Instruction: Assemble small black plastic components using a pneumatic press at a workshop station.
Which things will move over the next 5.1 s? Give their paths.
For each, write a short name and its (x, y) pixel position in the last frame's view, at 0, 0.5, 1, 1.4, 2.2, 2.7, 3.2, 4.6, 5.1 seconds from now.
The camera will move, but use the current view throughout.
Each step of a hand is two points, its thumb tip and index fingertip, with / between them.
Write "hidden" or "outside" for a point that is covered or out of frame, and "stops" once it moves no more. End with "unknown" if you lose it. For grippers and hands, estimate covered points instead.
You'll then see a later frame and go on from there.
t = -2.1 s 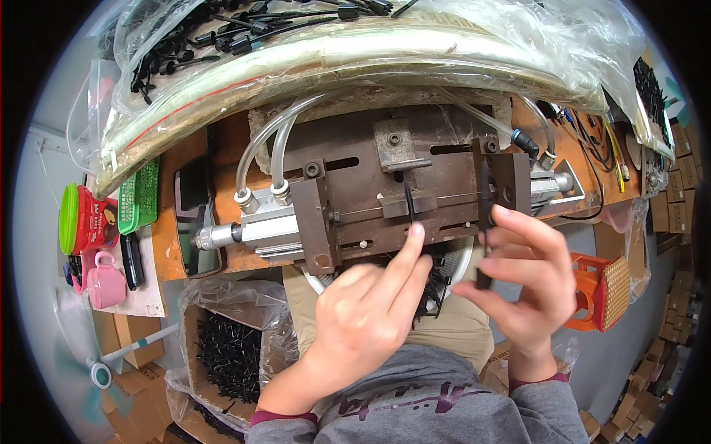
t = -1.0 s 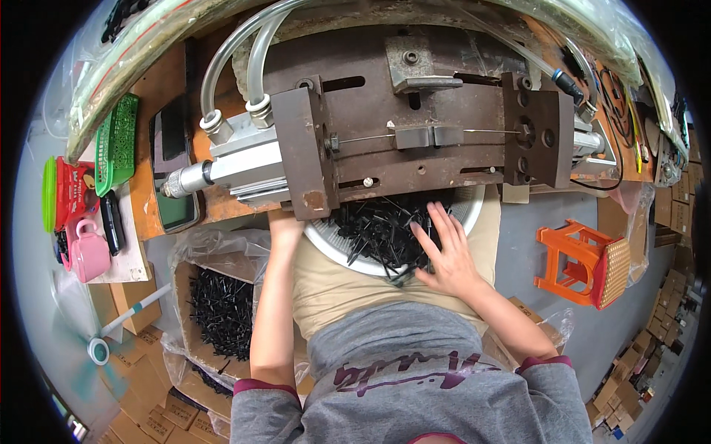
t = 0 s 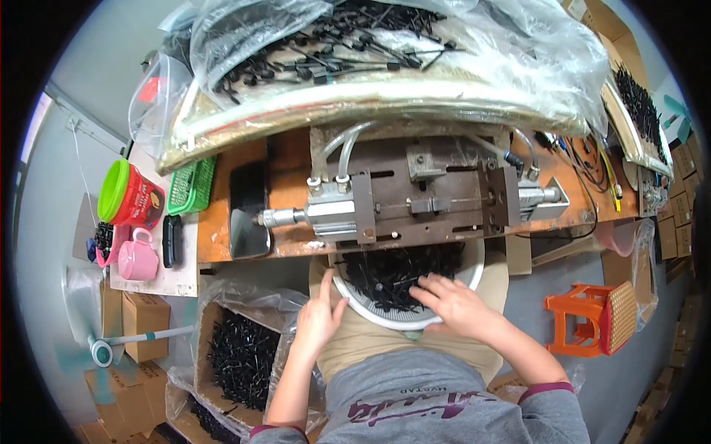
black plastic stem: hidden hidden hidden (466, 58) (427, 222) (426, 203) hidden hidden hidden
black plastic stem: hidden hidden hidden (360, 69) (345, 56) (372, 115) (404, 193) hidden hidden
bunch of black plastic stems: hidden hidden hidden hidden hidden hidden hidden (467, 180) (498, 202)
black plastic stem: hidden hidden hidden hidden hidden hidden hidden (442, 221) (428, 199)
left hand: (347, 299)/(331, 272) (332, 88)/(286, 43) (383, 75)/(379, 48) (364, 79)/(357, 56) (348, 70)/(344, 48) (372, 184)/(376, 133) (411, 260)/(421, 230) (433, 274)/(433, 231) (426, 264)/(432, 244)
right hand: (428, 324)/(414, 284) (387, 54)/(399, 41) (426, 74)/(444, 68) (451, 86)/(456, 75) (438, 269)/(436, 255) (440, 259)/(439, 250) (391, 97)/(402, 72) (460, 213)/(451, 184) (487, 232)/(480, 204)

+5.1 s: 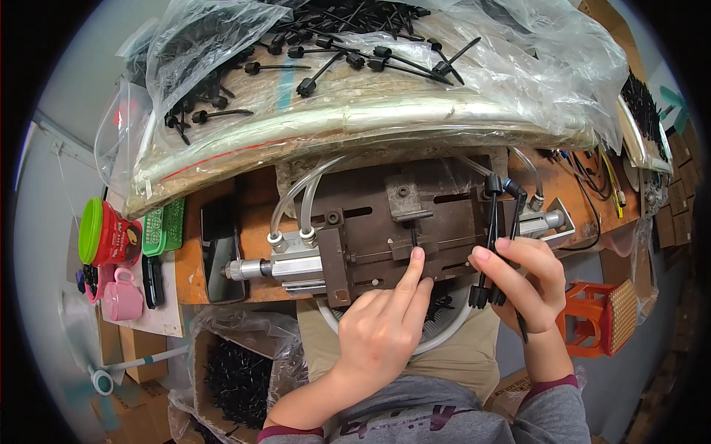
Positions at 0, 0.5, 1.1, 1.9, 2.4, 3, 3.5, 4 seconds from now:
bunch of black plastic stems: (497, 244) (469, 272) (510, 291) (535, 292) (517, 299) (502, 301) (495, 292) (412, 242)
black plastic stem: (414, 236) (416, 253) hidden hidden hidden hidden hidden hidden
black plastic stem: hidden (439, 282) (414, 243) hidden hidden hidden hidden hidden
black plastic stem: hidden hidden hidden hidden hidden (425, 269) (415, 250) hidden
left hand: (414, 305)/(420, 285) (440, 333)/(441, 309) (431, 319)/(432, 290) (420, 303)/(420, 286) (419, 303)/(416, 283) (430, 323)/(431, 299) (439, 324)/(441, 298) (424, 311)/(419, 293)
right hand: (482, 275)/(475, 251) (461, 298)/(458, 277) (513, 290)/(509, 280) (504, 275)/(513, 262) (491, 292)/(506, 288) (472, 295)/(486, 285) (486, 284)/(482, 294) (432, 72)/(468, 48)

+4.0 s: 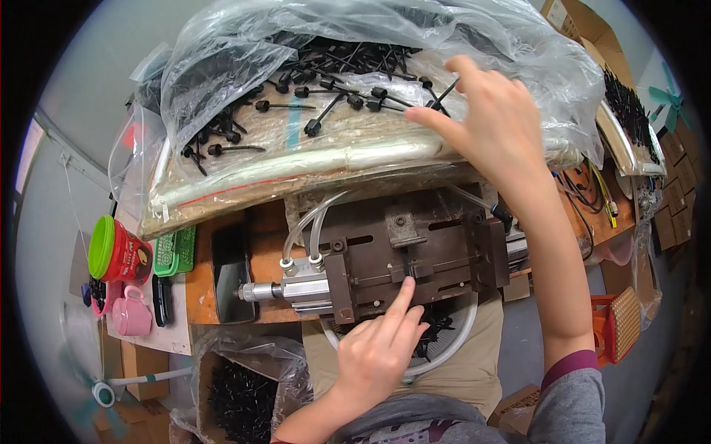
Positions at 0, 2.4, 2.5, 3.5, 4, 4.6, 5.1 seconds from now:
bunch of black plastic stems: hidden (347, 322) (350, 321) (371, 308) (367, 310) (382, 295) (362, 293)
black plastic stem: hidden hidden hidden (433, 289) (409, 265) hidden hidden
black plastic stem: hidden hidden hidden hidden (390, 304) (410, 267) hidden
left hand: (421, 329)/(415, 312) (361, 343)/(334, 327) (365, 343)/(337, 328) (383, 342)/(381, 325) (387, 341)/(362, 312) (398, 345)/(384, 319) (388, 344)/(377, 325)
right hand: (420, 111)/(451, 86) (417, 337)/(424, 320) (417, 333)/(423, 318) (433, 335)/(437, 315) (421, 328)/(420, 308) (423, 330)/(426, 318) (396, 274)/(399, 248)

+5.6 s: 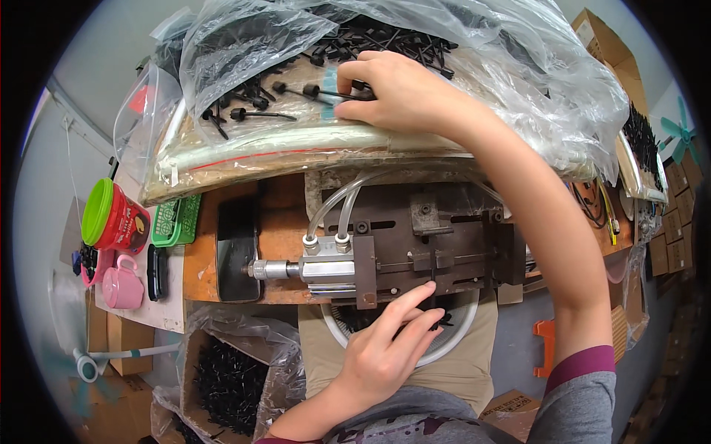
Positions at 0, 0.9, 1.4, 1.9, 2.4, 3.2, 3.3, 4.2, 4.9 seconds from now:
bunch of black plastic stems: (432, 272) (429, 250) hidden hidden hidden hidden hidden hidden hidden
black plastic stem: (333, 94) (377, 112) (396, 122) (401, 239) (427, 256) (449, 254) (449, 254) hidden hidden
bunch of black plastic stems: hidden (423, 104) (423, 108) (432, 112) (518, 164) (461, 289) (462, 285) (518, 287) (508, 291)
left hand: (433, 330)/(436, 314) (433, 314)/(433, 295) (376, 133)/(385, 110) (404, 279)/(392, 276) (427, 315)/(430, 299) (454, 326)/(461, 318) (451, 329)/(460, 318) (424, 317)/(431, 297) (444, 331)/(452, 308)
right hand: (340, 117)/(350, 92) (412, 122)/(407, 104) (419, 136)/(411, 111) (439, 122)/(433, 101) (502, 183)/(504, 138) (448, 302)/(465, 259) (449, 300)/(467, 258) (511, 297)/(516, 261) (485, 298)/(503, 271)

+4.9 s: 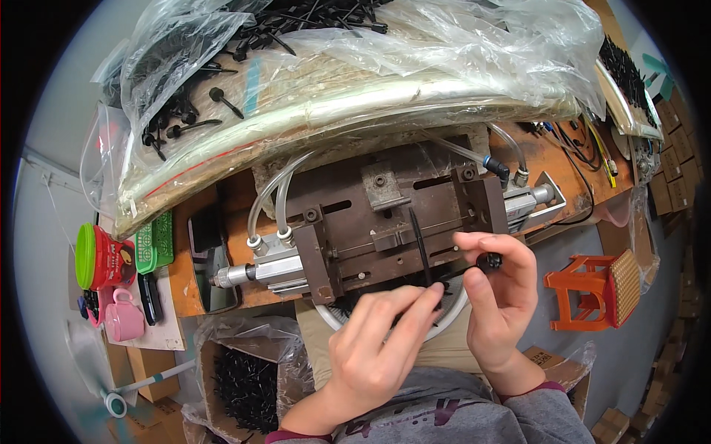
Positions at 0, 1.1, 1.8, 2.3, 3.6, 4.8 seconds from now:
bunch of black plastic stems: (489, 262) (396, 224) hidden hidden hidden hidden
black plastic stem: (228, 103) (227, 104) (272, 155) (355, 263) (401, 222) hidden
black plastic stem: hidden hidden hidden hidden (441, 9) (397, 225)
left hand: (424, 314)/(425, 289) (213, 89)/(227, 67) (261, 197)/(238, 191) (363, 331)/(339, 298) (415, 289)/(410, 272) (410, 293)/(408, 273)
right hand: (463, 272)/(479, 239) (422, 296)/(418, 283) (305, 29)/(305, 5) (330, 37)/(317, 9) outside/(443, 26) (395, 103)/(382, 76)

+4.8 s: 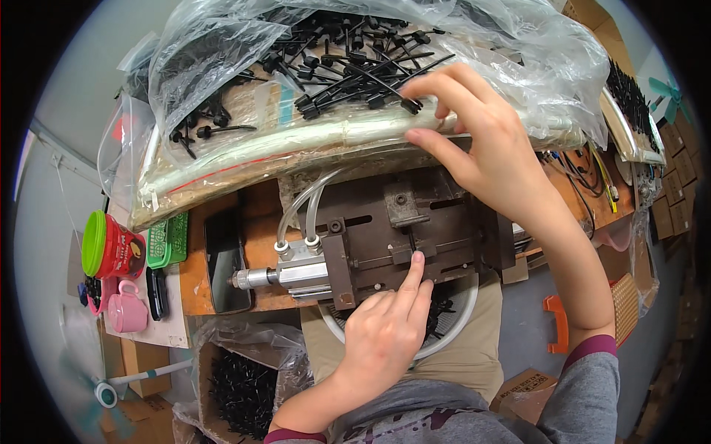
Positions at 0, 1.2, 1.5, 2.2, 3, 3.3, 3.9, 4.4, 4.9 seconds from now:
black plastic stem: (386, 87) (414, 244) hidden hidden hidden hidden hidden hidden hidden
black plastic stem: hidden (297, 96) (369, 228) (414, 238) hidden hidden hidden hidden hidden
bunch of black plastic stems: hidden hidden hidden (358, 33) (465, 105) (455, 222) (504, 206) (490, 254) (490, 258)
left hand: (421, 305)/(420, 286) (299, 119)/(296, 113) (396, 293)/(380, 261) (424, 304)/(422, 287) (409, 301)/(365, 243) (415, 312)/(428, 286) (420, 326)/(424, 311) (414, 326)/(403, 281) (392, 327)/(391, 320)
right hand: (422, 128)/(413, 103) (425, 300)/(431, 285) (377, 102)/(371, 68) (353, 50)/(361, 27) (470, 91)/(448, 94) (433, 244)/(424, 241) (509, 189)/(496, 186) (492, 237)/(481, 237) (506, 233)/(489, 232)

